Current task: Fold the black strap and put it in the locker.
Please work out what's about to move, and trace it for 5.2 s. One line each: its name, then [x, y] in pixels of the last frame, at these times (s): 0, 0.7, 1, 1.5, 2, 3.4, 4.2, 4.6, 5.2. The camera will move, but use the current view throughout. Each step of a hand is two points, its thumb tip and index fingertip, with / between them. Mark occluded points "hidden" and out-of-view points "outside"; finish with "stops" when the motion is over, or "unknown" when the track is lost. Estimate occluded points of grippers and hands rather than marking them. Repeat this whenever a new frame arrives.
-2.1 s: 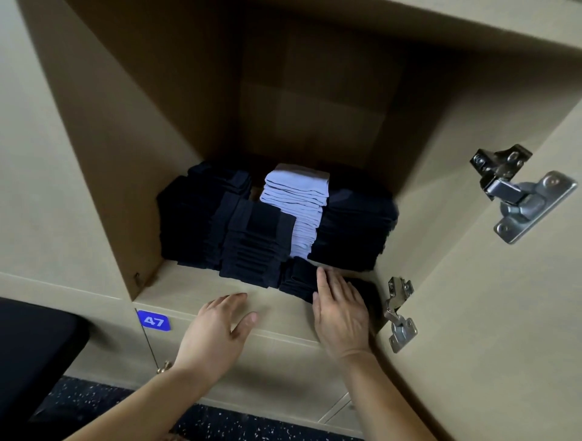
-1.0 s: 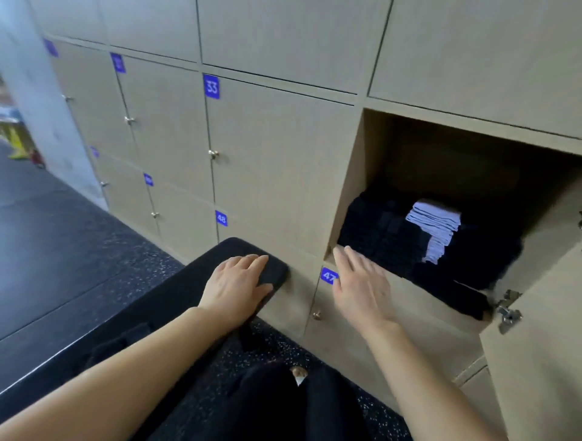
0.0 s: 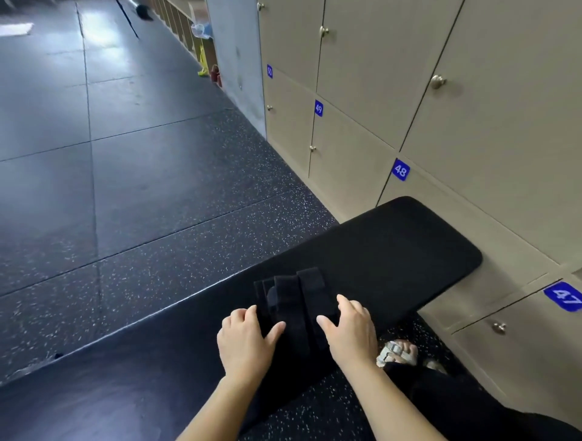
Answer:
black folded strap: [316, 300] [317, 292] [327, 291] [528, 331] outside outside outside outside outside
black folded strap: [290, 309] [298, 300] [305, 294] [459, 302] outside outside outside outside outside
black folded strap with grey tab: hidden hidden hidden [443, 283] outside outside outside outside outside
black folded strap: hidden hidden hidden [431, 286] outside outside outside outside outside
left hand: [281, 317]/[252, 301] [293, 312]/[273, 291] [304, 308]/[304, 303] [466, 308]/[462, 289] outside outside outside outside outside
right hand: [321, 310]/[340, 289] [313, 303]/[329, 287] [332, 298]/[334, 293] [528, 330]/[515, 312] outside outside outside outside outside

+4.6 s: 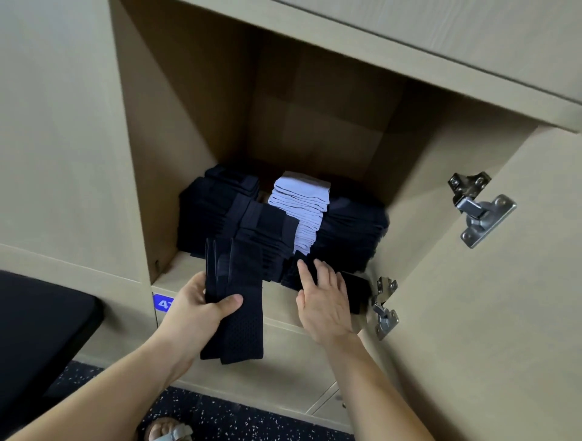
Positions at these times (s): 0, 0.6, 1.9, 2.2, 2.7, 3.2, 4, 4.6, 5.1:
black folded strap: [245, 300] [265, 324] [346, 276] [373, 235] [325, 274] [325, 275] [362, 314] [362, 314] hidden
black folded strap with grey tab: [222, 277] [236, 295] [257, 298] [255, 290] [248, 294] [250, 294] [274, 347] [316, 347] [363, 235]
black folded strap: [211, 282] [222, 294] [224, 291] [221, 275] [218, 282] [220, 284] [237, 342] [248, 315] [246, 289]
left hand: [240, 299]/[238, 280] [247, 292]/[253, 285] [250, 281]/[248, 277] [249, 274]/[249, 271] [242, 280]/[242, 277] [245, 281]/[245, 279] [250, 313]/[267, 315] [259, 299]/[262, 301] [254, 276]/[244, 264]
right hand: [302, 297]/[305, 267] [273, 306]/[271, 322] [339, 280]/[345, 273] [377, 252]/[372, 236] [329, 293]/[324, 285] [319, 314]/[331, 287] [271, 315]/[276, 342] [312, 322]/[316, 328] [361, 234]/[359, 216]

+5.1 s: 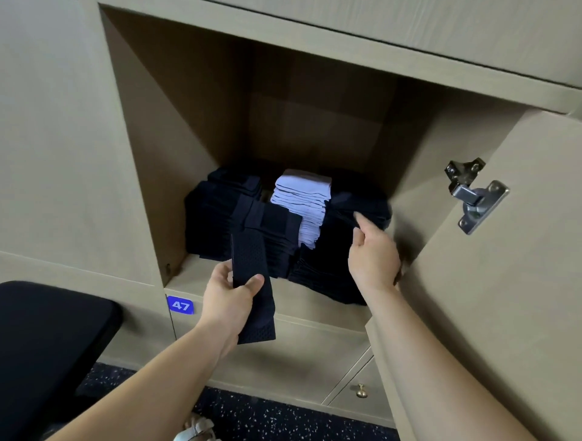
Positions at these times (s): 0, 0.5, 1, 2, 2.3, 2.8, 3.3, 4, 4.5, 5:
black folded strap with grey tab: [364, 227] [324, 267] [326, 270] [344, 290] [344, 290] hidden hidden hidden hidden hidden
black folded strap: [253, 286] [251, 297] [249, 297] [260, 312] [285, 323] [330, 240] [327, 261] [332, 259] [333, 265] [332, 269]
left hand: [260, 273]/[250, 262] [258, 287]/[248, 274] [256, 285]/[247, 272] [247, 299]/[253, 279] [257, 302]/[251, 282] [253, 292]/[246, 273] [260, 300]/[257, 277] [287, 286]/[287, 258] [303, 309]/[315, 273] [291, 297]/[309, 274]
right hand: [362, 227]/[360, 209] [336, 279]/[329, 262] [324, 284]/[327, 271] [258, 318]/[249, 320] [288, 310]/[277, 302] [344, 261]/[341, 242] [335, 274]/[329, 264] [332, 278]/[340, 265] [342, 300]/[348, 275] [346, 293]/[346, 278]

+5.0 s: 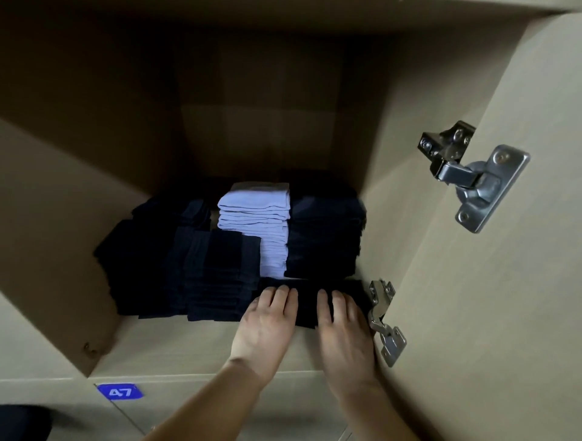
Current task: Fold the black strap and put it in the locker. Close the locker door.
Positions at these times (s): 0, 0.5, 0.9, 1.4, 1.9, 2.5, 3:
wooden locker door number 34: [500, 300] [500, 300] [500, 300] [500, 300] [531, 361] [384, 371] [284, 329]
left hand: [266, 341]/[283, 306] [273, 322]/[285, 297] [257, 355]/[281, 304] outside unknown
right hand: [332, 322]/[329, 300] [332, 319]/[328, 290] [337, 328]/[332, 296] outside unknown

